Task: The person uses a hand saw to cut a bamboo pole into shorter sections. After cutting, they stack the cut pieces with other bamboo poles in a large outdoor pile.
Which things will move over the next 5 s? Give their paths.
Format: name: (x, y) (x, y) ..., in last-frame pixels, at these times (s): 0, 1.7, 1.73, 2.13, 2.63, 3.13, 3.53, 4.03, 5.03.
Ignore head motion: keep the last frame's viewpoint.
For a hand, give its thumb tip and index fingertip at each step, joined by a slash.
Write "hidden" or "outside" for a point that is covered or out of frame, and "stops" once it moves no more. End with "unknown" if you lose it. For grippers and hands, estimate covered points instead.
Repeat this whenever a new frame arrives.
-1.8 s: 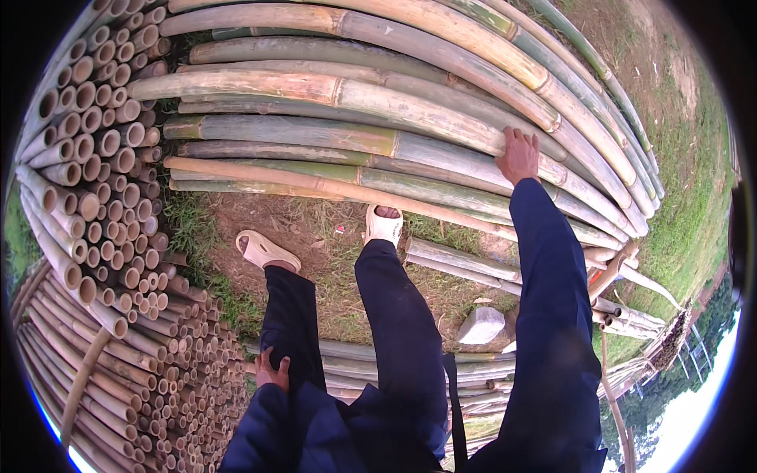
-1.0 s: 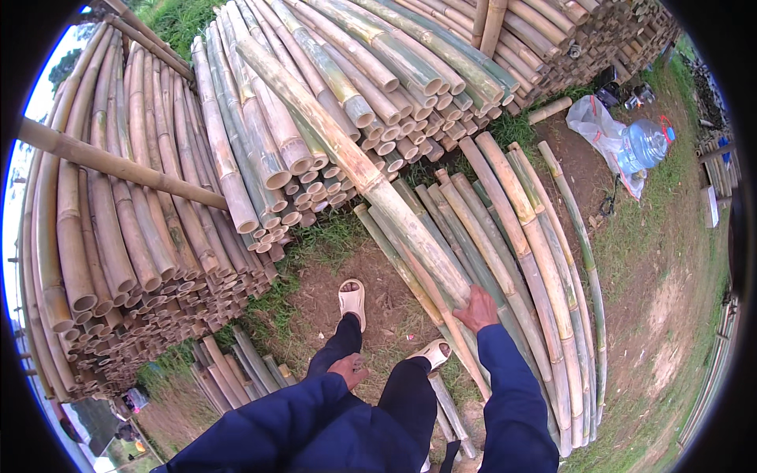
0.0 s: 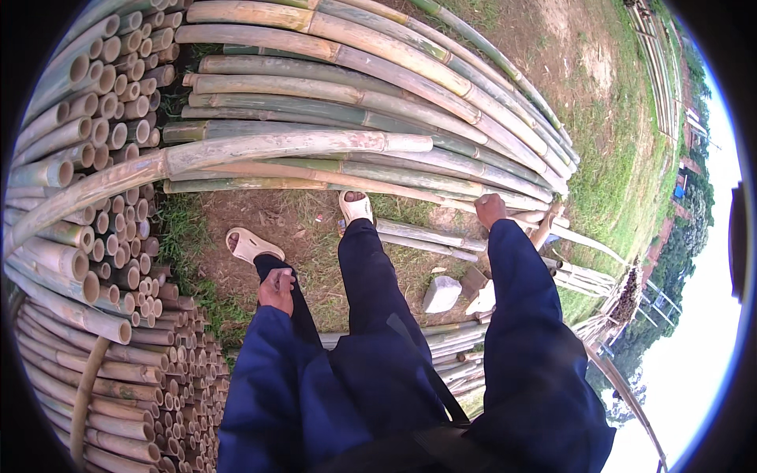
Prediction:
pale scraped cream bamboo pole: (166, 162) (96, 167) (88, 174) (48, 180) (59, 170) (29, 185) stops
left hand: (288, 274)/(291, 274) (273, 318)/(273, 315) (274, 323)/(274, 321) (265, 339)/(268, 337) (241, 350)/(244, 345) (185, 384)/(181, 378) unknown
right hand: (477, 198)/(478, 200) (385, 180)/(386, 189) (358, 179)/(359, 187) (132, 170)/(135, 174) (109, 162)/(112, 165) (104, 171)/(111, 166) (102, 300)/(97, 285) (98, 317)/(85, 284) (104, 309)/(87, 283)

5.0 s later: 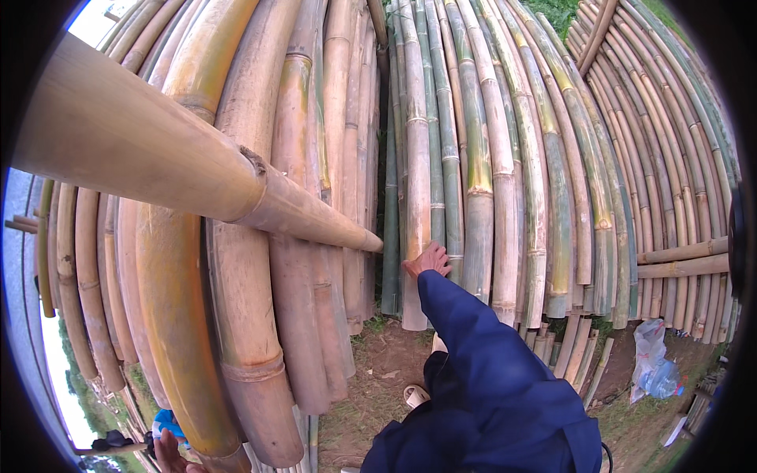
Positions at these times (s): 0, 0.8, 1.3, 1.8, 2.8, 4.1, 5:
pinkish bamboo pole with orange patch: (418, 148) (427, 155) (415, 180) (412, 179) (413, 214) (421, 170) (405, 166)
left hand: (188, 468)/(157, 439) (191, 463)/(162, 434) (183, 470)/(153, 435) outside (381, 400)/(373, 385) (386, 394)/(381, 383) (387, 369)/(382, 362)
right hand: (409, 265)/(435, 245) (417, 279)/(444, 267) (393, 321)/(419, 310) (387, 317)/(419, 305) (388, 373)/(402, 359) (403, 348)/(430, 338) (386, 345)/(415, 334)

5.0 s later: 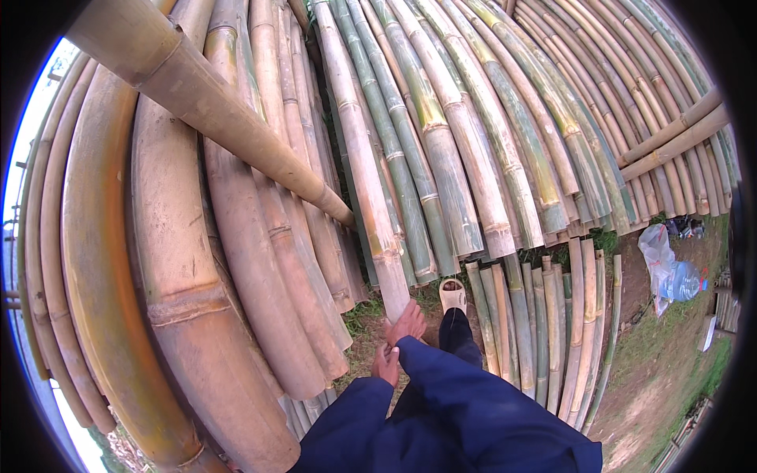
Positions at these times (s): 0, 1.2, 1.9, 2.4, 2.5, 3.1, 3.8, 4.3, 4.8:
pinkish bamboo pole with orange patch: (356, 136) (342, 137) (341, 162) (343, 131) stops
whitish pink bamboo pole: (453, 112) (453, 112) (453, 112) (453, 112) (453, 112) (453, 112) (456, 94) (431, 103) (404, 112)
left hand: (395, 346)/(388, 342) (381, 371)/(382, 371) (387, 381)/(386, 376) (404, 371)/(394, 365) (410, 364)/(399, 357) (438, 313)/(424, 306) (448, 283)/(430, 277) (472, 300)/(442, 289) (447, 303)/(429, 297)
right hand: (386, 321)/(413, 300) (388, 315)/(384, 321) (374, 293)/(370, 301) (486, 274)/(489, 267) (525, 255)/(534, 250) (481, 224)/(512, 206) (474, 222)/(494, 210) (444, 266)/(447, 257) (439, 301)/(454, 284)

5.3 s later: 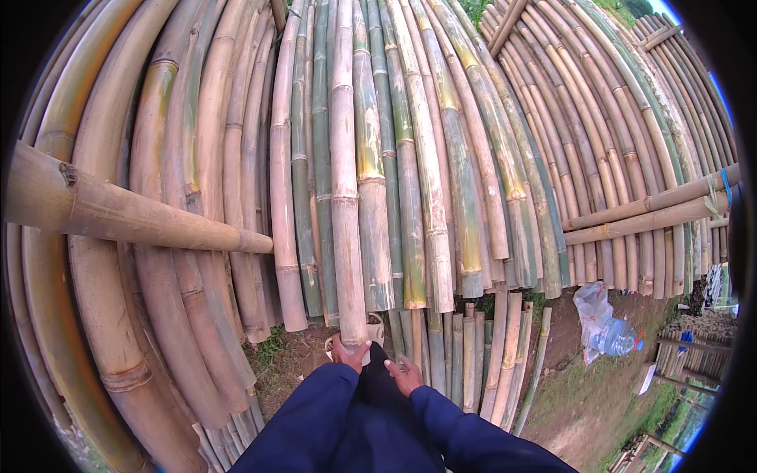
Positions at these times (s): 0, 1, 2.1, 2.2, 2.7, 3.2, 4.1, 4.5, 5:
pale scraped cream bamboo pole: (426, 154) (426, 154) (426, 154) (426, 154) (426, 154) (426, 144) (434, 170) (425, 187) (386, 151)
whitish pink bamboo pole: (343, 166) (331, 175) (306, 218) (306, 221) (308, 197) (316, 143) stops
left hand: (368, 343)/(345, 334) (350, 359)/(338, 343) (340, 355)/(324, 350) (335, 352)/(322, 347) (322, 323)/(307, 328) (361, 320)/(351, 324) (441, 251)/(421, 254) (427, 266)/(412, 264) (386, 214)/(372, 220)
right hand: (387, 363)/(400, 356) (402, 355)/(400, 354) (390, 372)/(392, 371) (394, 372)/(396, 372) (434, 335)/(444, 335) (427, 304)/(454, 293) (422, 399)/(446, 387) (406, 403)/(432, 388) (382, 380)/(406, 363)

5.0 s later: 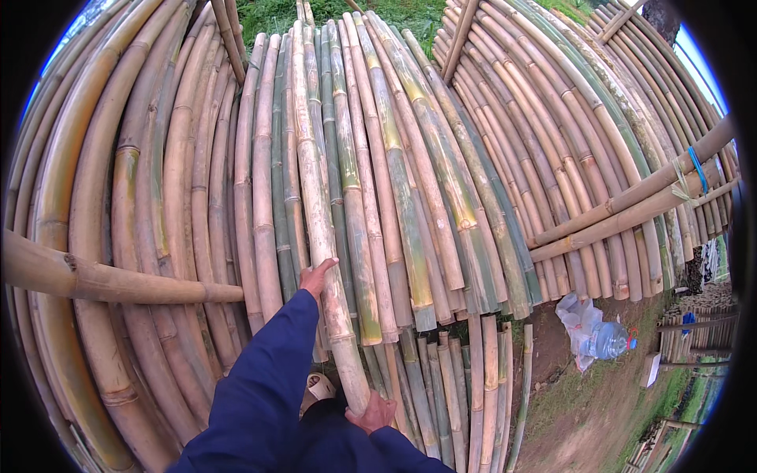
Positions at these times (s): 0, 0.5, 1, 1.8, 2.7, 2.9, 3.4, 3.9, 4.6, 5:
pale scraped cream bamboo pole: (316, 207) (314, 195) (289, 247) (289, 231) stops
grey-green bamboo pole with yellow patches: (396, 166) (396, 166) (396, 166) (398, 191) (407, 233) (405, 267) (408, 268) (349, 227) (339, 217) (334, 211)
left hand: (330, 261)/(322, 267) (284, 265)/(272, 264) (289, 372)/(275, 367) (289, 420)/(287, 421) (366, 329)/(359, 323) (399, 305)/(384, 304) (415, 328)/(405, 325) (357, 238)/(331, 217) (298, 438)/(285, 422) (303, 453)/(296, 443)
right hand: (345, 411)/(366, 395) (350, 363)/(370, 347) (317, 356)/(350, 335) (421, 304)/(444, 294) (418, 400)/(435, 386) outside outside (388, 398)/(402, 385) (347, 305)/(367, 297) (363, 318)/(382, 303)

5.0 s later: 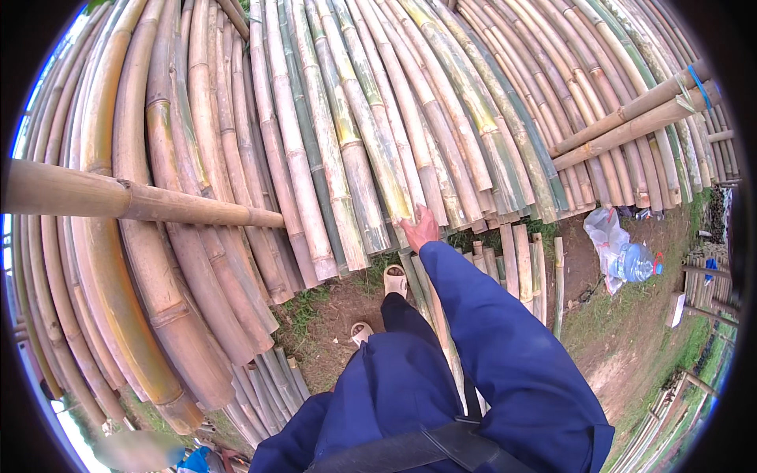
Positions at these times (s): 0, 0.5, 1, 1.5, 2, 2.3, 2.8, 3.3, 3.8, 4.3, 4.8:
left hand: (352, 373)/(344, 364) (325, 358)/(322, 348) (330, 356)/(328, 346) (366, 361)/(363, 351) outside/(506, 466) outside outside outside outside/(575, 468) (381, 393)/(382, 367) (363, 386)/(370, 360)
right hand: (402, 219)/(419, 205) (413, 369)/(423, 370) (405, 394)/(409, 395) (409, 394)/(412, 396) (412, 402)/(412, 400) (415, 407)/(413, 405) (418, 408)/(417, 405) (414, 412)/(412, 409) (411, 426)/(408, 422) (393, 431)/(390, 427) (421, 410)/(420, 408)

